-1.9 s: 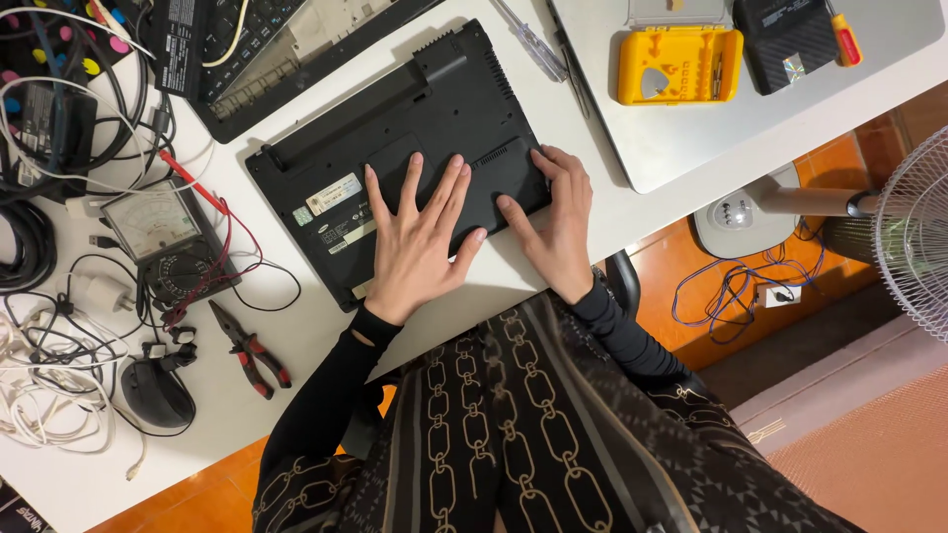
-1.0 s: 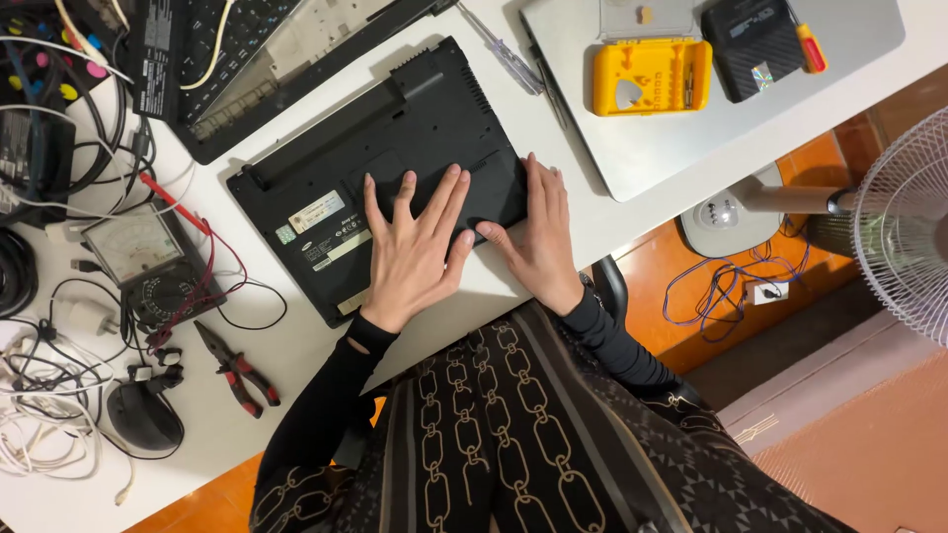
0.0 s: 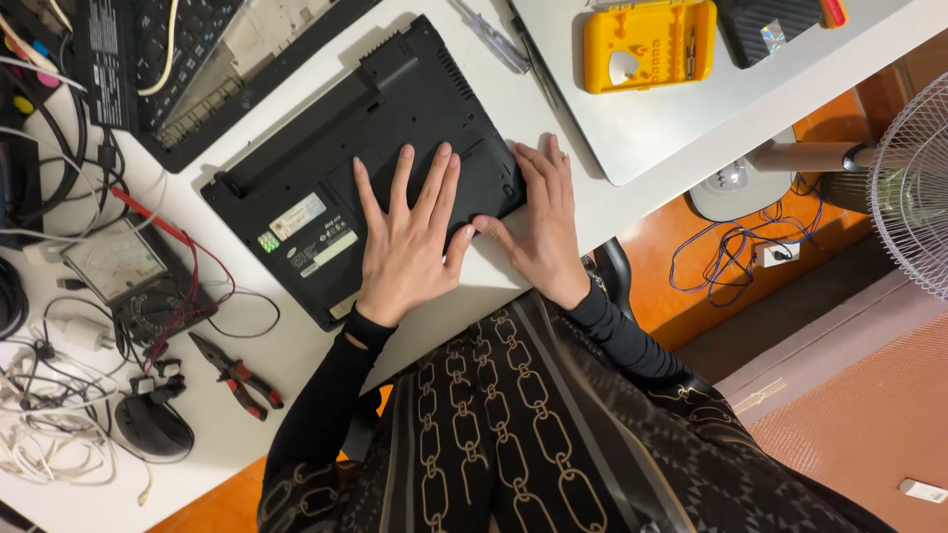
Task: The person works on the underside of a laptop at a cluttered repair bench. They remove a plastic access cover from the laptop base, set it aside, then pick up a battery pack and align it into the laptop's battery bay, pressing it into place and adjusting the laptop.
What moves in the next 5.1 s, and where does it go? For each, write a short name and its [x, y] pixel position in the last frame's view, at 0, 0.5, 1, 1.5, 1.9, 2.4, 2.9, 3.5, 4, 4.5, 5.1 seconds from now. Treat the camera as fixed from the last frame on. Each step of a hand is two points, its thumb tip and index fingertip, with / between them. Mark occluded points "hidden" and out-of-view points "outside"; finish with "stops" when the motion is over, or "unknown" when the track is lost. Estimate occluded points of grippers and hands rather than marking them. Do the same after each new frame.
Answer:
left hand: [468, 224]/[450, 154] [484, 223]/[458, 151] [479, 222]/[453, 152] [490, 230]/[457, 153] [488, 229]/[455, 154] [488, 238]/[461, 160] [463, 182]/[458, 127] [482, 182]/[501, 127] [481, 174]/[489, 136] [482, 167]/[489, 136] [484, 150]/[485, 134]
right hand: [472, 223]/[517, 149] [482, 212]/[511, 153] [477, 212]/[516, 155] [490, 206]/[514, 157] [485, 210]/[512, 159] [484, 209]/[485, 159] [478, 225]/[515, 157] [471, 230]/[513, 157] [485, 210]/[509, 156] [491, 207]/[509, 161] [496, 193]/[512, 163]

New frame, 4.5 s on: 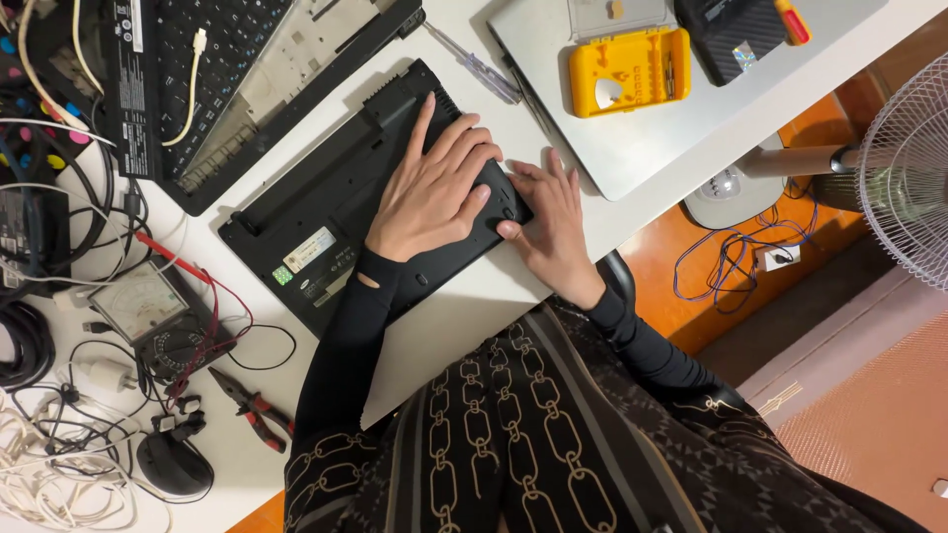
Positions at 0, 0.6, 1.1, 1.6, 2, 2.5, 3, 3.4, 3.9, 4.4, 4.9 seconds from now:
left hand: [484, 189]/[489, 160] [486, 173]/[485, 157] [484, 163]/[484, 158] [492, 161]/[487, 156] [477, 162]/[497, 145] [472, 149]/[487, 122] [438, 264]/[422, 231] [440, 252]/[425, 218] [456, 240]/[449, 186] [454, 232]/[450, 183] [443, 273]/[415, 245]
right hand: [496, 225]/[509, 181] [499, 212]/[512, 183] [504, 217]/[513, 181] [510, 207]/[513, 176] [513, 212]/[517, 174] [507, 224]/[512, 165] [491, 224]/[485, 178] [473, 232]/[462, 188] [475, 226]/[477, 167] [486, 219]/[477, 169] [514, 227]/[515, 203]

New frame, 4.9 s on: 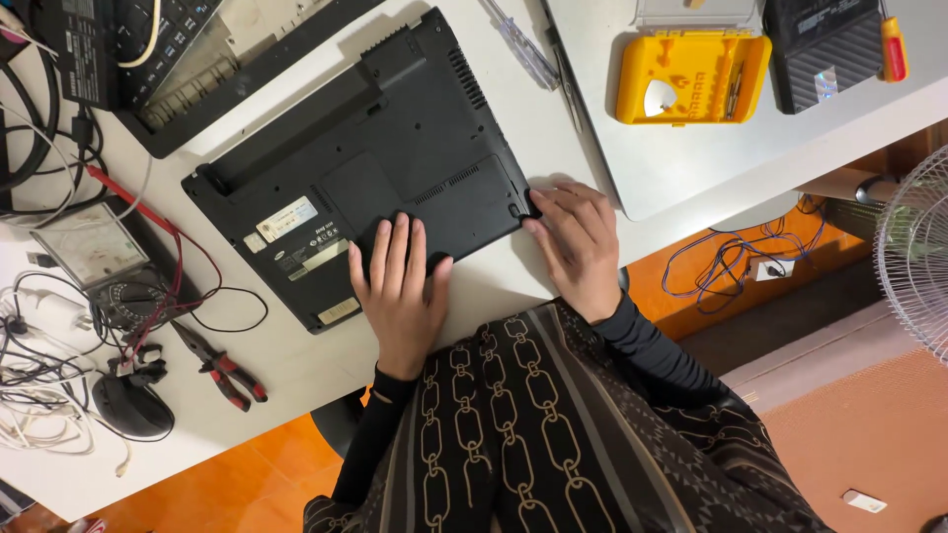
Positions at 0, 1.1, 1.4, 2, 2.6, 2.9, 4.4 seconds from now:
left hand: [447, 259]/[420, 224] [433, 293]/[417, 263] [428, 317]/[397, 288] [416, 320]/[389, 293] [410, 328]/[385, 302] [409, 328]/[382, 301] [317, 308]/[253, 293]
right hand: [531, 221]/[536, 195] [511, 238]/[489, 203] [516, 246]/[503, 208] [516, 240]/[504, 209] [517, 232]/[503, 201] [516, 234]/[501, 203] [486, 193]/[488, 143]

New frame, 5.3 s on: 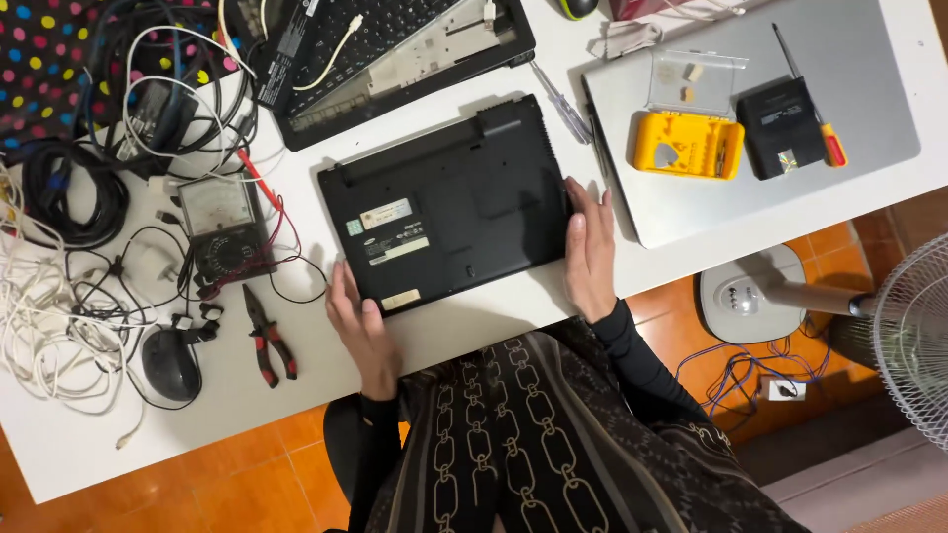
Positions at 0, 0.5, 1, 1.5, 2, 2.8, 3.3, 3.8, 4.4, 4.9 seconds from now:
black laptop battery pack: [289, 50] [289, 50] [289, 50] [289, 50] [289, 50] [289, 50] [300, 3] [332, 34] [345, 141] [418, 204]
left hand: [367, 303]/[339, 268] [376, 293]/[356, 261] [379, 303]/[344, 267] [388, 296]/[364, 267] [385, 299]/[355, 270] [319, 41]/[272, 17] [318, 33]/[268, 5] [359, 80]/[323, 42] [329, 145]/[379, 115] [392, 190]/[439, 168]
right hand: [577, 216]/[569, 183] [572, 222]/[578, 186] [570, 226]/[592, 183] [572, 229]/[584, 190] [576, 238]/[588, 199] [568, 246]/[578, 210] [567, 245]/[575, 212] [563, 241]/[571, 207] [560, 234]/[560, 206] [463, 137]/[444, 123]

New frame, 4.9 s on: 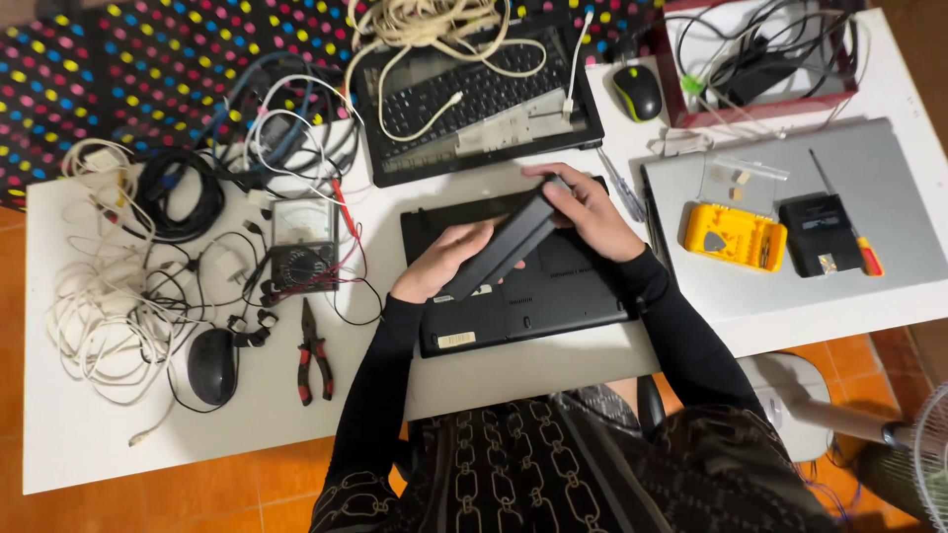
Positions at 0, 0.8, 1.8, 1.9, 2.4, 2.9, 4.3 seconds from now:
black laptop battery pack: [508, 240] [495, 165] [500, 171] [499, 165] [522, 169] [496, 156] [488, 185]
left hand: [486, 227]/[519, 217] [434, 173]/[436, 147] [432, 179]/[445, 155] [436, 184]/[449, 162] [448, 195]/[454, 172] [433, 176]/[425, 149] [438, 206]/[437, 187]
right hand: [549, 194]/[531, 183] [580, 156]/[564, 127] [579, 161]/[574, 130] [584, 165]/[579, 135] [587, 173]/[584, 145] [547, 179]/[552, 144] [541, 188]/[539, 161]

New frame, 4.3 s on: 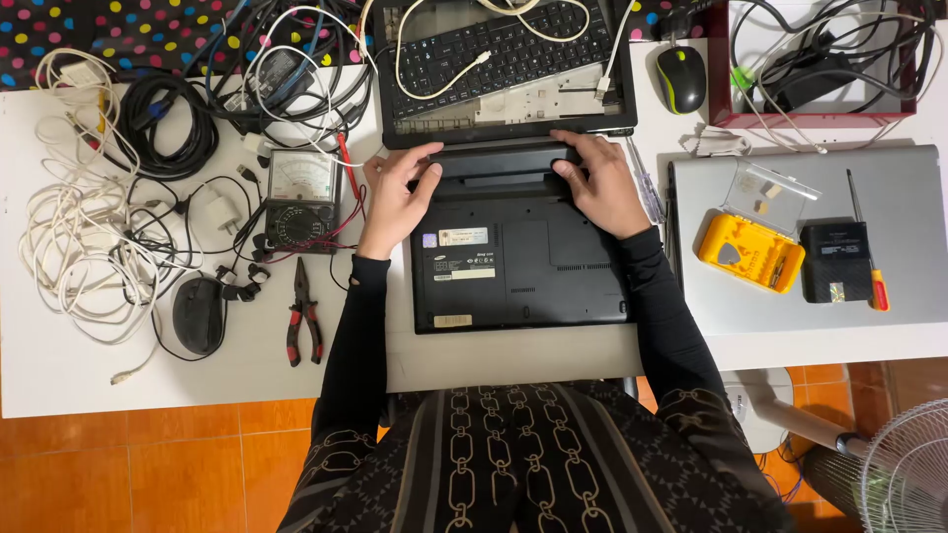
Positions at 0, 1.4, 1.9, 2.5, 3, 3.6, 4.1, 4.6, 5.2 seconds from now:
black laptop battery pack: [499, 164] [506, 181] [505, 179] [507, 181] [507, 182] [501, 180] stops
left hand: [439, 170]/[440, 147] [421, 160]/[447, 173] [427, 164]/[449, 169] [424, 158]/[450, 176] [423, 159]/[447, 173] [449, 201]/[451, 169] [444, 200]/[447, 161] [441, 199]/[445, 157] [445, 186]/[439, 149]
right hand: [555, 164]/[556, 132] [584, 140]/[572, 157] [597, 138]/[570, 157] [594, 139]/[571, 161] [600, 135]/[572, 161] [602, 132]/[572, 156] [557, 173]/[562, 152] [546, 186]/[560, 159] [549, 180]/[561, 153]

